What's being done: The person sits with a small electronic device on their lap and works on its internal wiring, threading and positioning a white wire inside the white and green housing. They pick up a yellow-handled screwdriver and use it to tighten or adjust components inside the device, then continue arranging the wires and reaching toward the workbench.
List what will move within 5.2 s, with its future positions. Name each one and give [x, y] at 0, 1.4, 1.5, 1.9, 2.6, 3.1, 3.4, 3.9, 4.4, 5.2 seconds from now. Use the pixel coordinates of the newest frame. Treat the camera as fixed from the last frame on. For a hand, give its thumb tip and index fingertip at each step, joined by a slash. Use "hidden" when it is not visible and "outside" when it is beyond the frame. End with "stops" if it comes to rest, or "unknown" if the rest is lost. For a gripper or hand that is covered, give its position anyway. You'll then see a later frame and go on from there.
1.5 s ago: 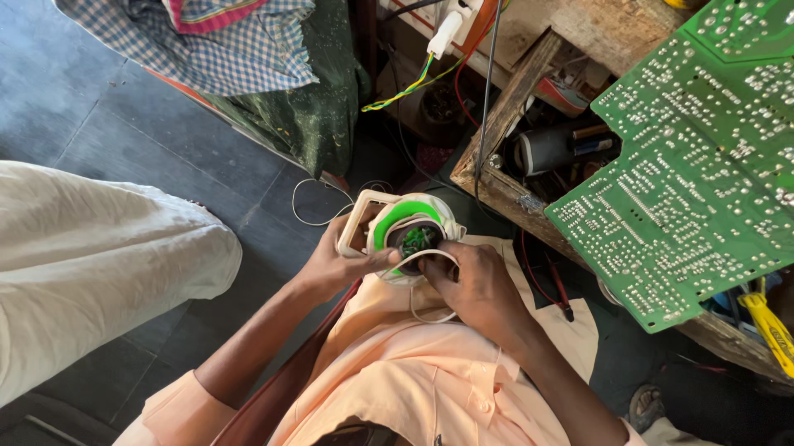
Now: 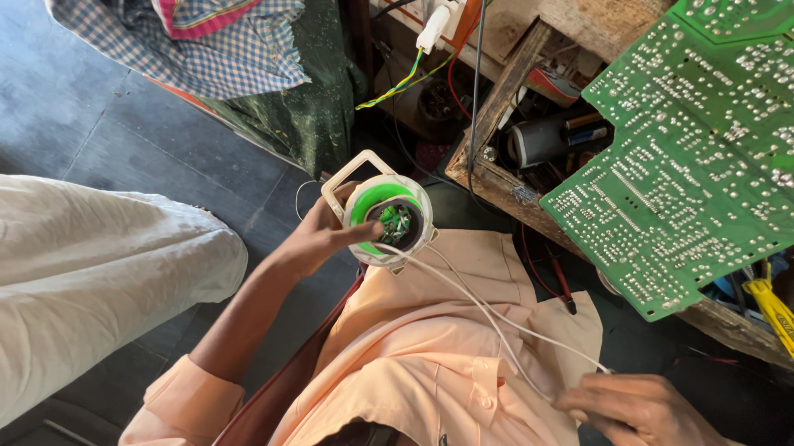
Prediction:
white and green round housing with handle: [388, 221] [403, 228] [401, 229] [408, 234] [394, 216] [423, 252] [431, 254] [430, 248] [445, 249] [440, 239]
white wire: [502, 322] [524, 251] [499, 256] [481, 298] [519, 281] [559, 277] [556, 272] [509, 288] [521, 292] [531, 261]
dark plastic ring: [395, 224] [408, 237] [406, 238] [414, 242] [399, 217] [432, 261] [446, 265] outside outside hidden
left hand: [377, 231]/[381, 195] [384, 243]/[397, 193] [385, 247]/[394, 191] [386, 270]/[402, 200] [368, 203]/[387, 186] [402, 251]/[430, 216] [409, 239]/[433, 218] [409, 237]/[420, 219] [437, 260]/[444, 222] [435, 242]/[443, 199]
right hand: [583, 419]/[561, 399] [476, 273]/[478, 279] [490, 266]/[486, 273] [421, 373]/[415, 355] [540, 336]/[553, 332] [423, 333]/[469, 238] [433, 305]/[468, 219] outside [744, 272]/outside [450, 307]/[446, 270]

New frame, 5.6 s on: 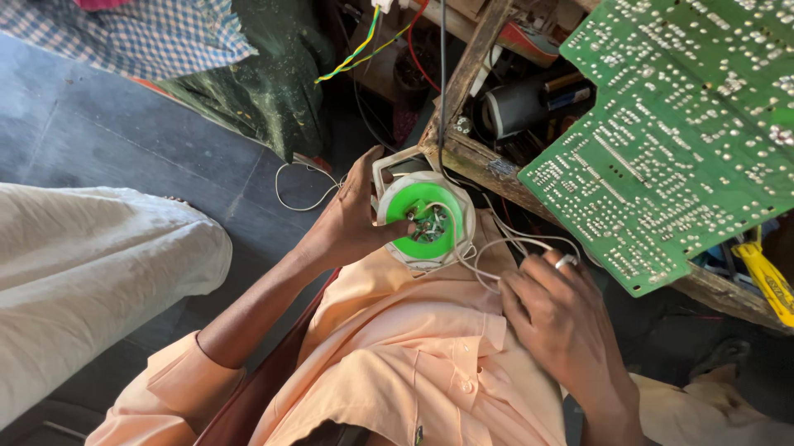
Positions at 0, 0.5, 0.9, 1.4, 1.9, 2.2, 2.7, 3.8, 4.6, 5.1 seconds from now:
white and green round housing with handle: [424, 221] [432, 222] [419, 221] [415, 218] [417, 219] [414, 216] [416, 215] [401, 200] stops
white wire: [496, 248] [513, 247] [505, 213] [489, 196] [485, 197] [484, 196] [483, 198] [457, 199] [465, 226] [443, 211]
left hand: [410, 230]/[382, 148] [436, 215]/[435, 194] [414, 196]/[413, 199] [409, 186]/[411, 180] [412, 209]/[404, 181] [413, 210]/[402, 179] [414, 209]/[394, 197] [416, 210]/[402, 206] [414, 218]/[425, 213] [426, 220]/[427, 210]
right hand: [503, 289]/[508, 278] [522, 268]/[523, 257] [450, 261]/[446, 235] [417, 222]/[412, 204] [423, 219]/[425, 205] [424, 220]/[425, 206] [426, 226]/[426, 203] [456, 211]/[458, 200] [482, 226]/[483, 222] [446, 220]/[447, 206]

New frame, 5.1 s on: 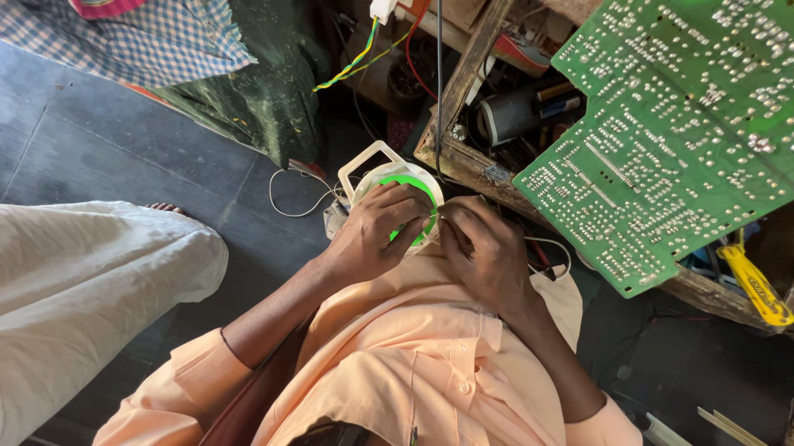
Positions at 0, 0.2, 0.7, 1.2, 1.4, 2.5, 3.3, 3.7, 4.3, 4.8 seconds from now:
white wire: [440, 216] [445, 206] [460, 206] [452, 205] [446, 229] [449, 221] [448, 227] [447, 233] [448, 230] [460, 209]
left hand: [423, 225]/[425, 215] [426, 228]/[427, 218] [432, 244]/[429, 231] [429, 233]/[428, 224] [424, 231]/[425, 223] [439, 228]/[443, 220] [436, 232]/[441, 223] [438, 229]/[441, 222] [440, 236]/[440, 227] [446, 234]/[444, 225]
right hand: [444, 225]/[444, 211] [441, 229]/[441, 217] [425, 248]/[443, 240] [445, 230]/[453, 229] [461, 227]/[456, 216] [453, 226]/[453, 222] [451, 227]/[450, 220] [451, 228]/[448, 231] [455, 232]/[455, 226] [463, 232]/[469, 229]

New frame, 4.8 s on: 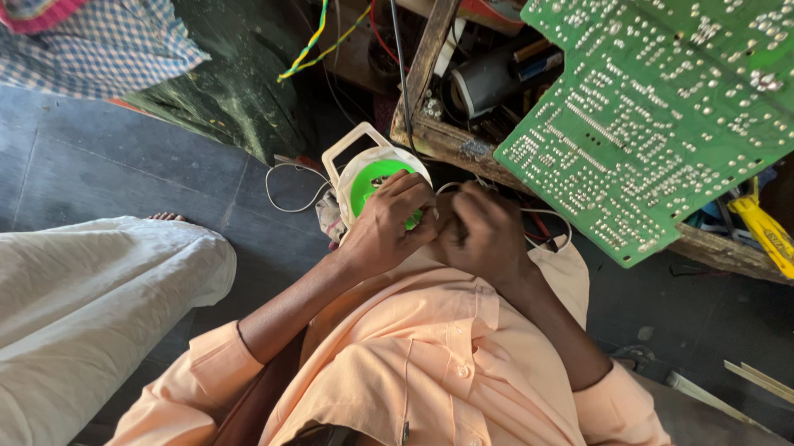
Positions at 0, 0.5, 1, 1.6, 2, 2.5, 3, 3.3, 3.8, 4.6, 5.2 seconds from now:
white wire: [444, 190] [442, 190] [443, 190] [446, 190] [445, 192] [445, 192] [436, 213] [436, 211] [438, 208] [435, 215] [433, 217]
right hand: [451, 214]/[456, 210] [440, 214]/[437, 196] [434, 220]/[441, 213] [433, 223]/[440, 207] [425, 234]/[437, 219] [432, 225]/[437, 216] [446, 211]/[441, 203] [442, 212]/[444, 205] [443, 212]/[443, 206] [451, 205]/[444, 200] [450, 210]/[437, 199]

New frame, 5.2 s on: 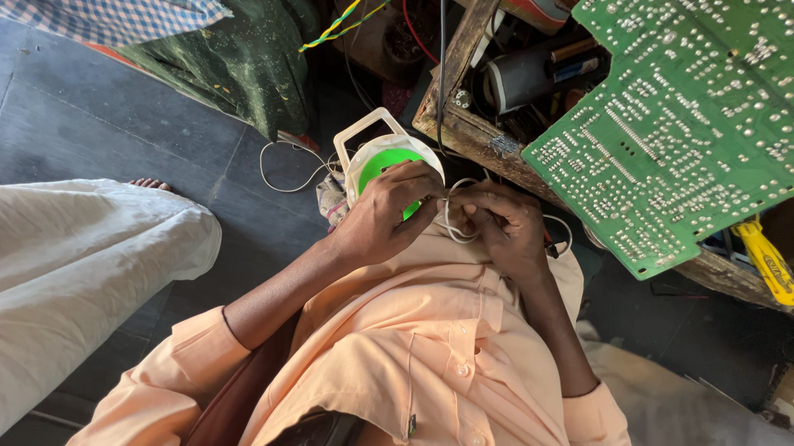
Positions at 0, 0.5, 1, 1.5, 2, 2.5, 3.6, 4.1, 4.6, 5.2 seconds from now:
white and green round housing with handle: [395, 181] [395, 181] [395, 181] [395, 181] [395, 181] [395, 181] [393, 184] [422, 211] stops
white wire: [448, 211] [445, 212] [446, 214] [445, 215] [444, 214] [445, 210] [433, 203] [452, 225] [453, 219] [447, 222]
left hand: [436, 207]/[441, 197] [432, 210]/[439, 197] [435, 212]/[442, 200] [439, 206]/[440, 197] [437, 207]/[439, 200] [433, 210]/[437, 197] [361, 150]/[343, 113] [384, 176]/[390, 133] [396, 173]/[411, 146] [432, 200]/[437, 185]
right hand: [464, 206]/[453, 193] [458, 211]/[451, 196] [453, 207]/[453, 199] [448, 211]/[449, 197] [454, 207]/[450, 199] [457, 205]/[455, 201] [442, 200]/[442, 193] [466, 228]/[469, 219] [461, 208]/[455, 198] [454, 197]/[454, 192]

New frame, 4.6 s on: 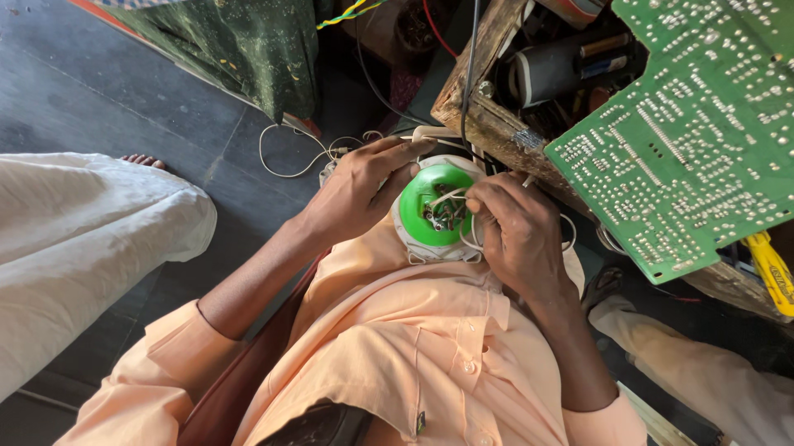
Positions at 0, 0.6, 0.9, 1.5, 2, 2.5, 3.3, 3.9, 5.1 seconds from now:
white and green round housing with handle: [440, 207] [436, 207] [438, 207] [445, 209] [461, 230] [448, 227] [454, 235] [447, 237] [410, 233]
white wire: [471, 217] [466, 220] [465, 220] [478, 210] [522, 195] [532, 195] [524, 210] [536, 198] [487, 221]
left hand: [415, 170]/[431, 142] [453, 199]/[457, 184] [454, 191]/[449, 181] [443, 178]/[439, 167] [460, 209]/[462, 197] [442, 222]/[438, 211] [447, 254]/[464, 234] [423, 245]/[449, 222] [400, 220]/[410, 217]
right hand: [480, 206]/[474, 196] [472, 194]/[472, 189] [472, 190]/[476, 188] [483, 232]/[480, 188] [501, 233]/[494, 202] [490, 242]/[472, 221] [491, 255]/[480, 246] [531, 289]/[509, 258] [686, 332]/[730, 319]

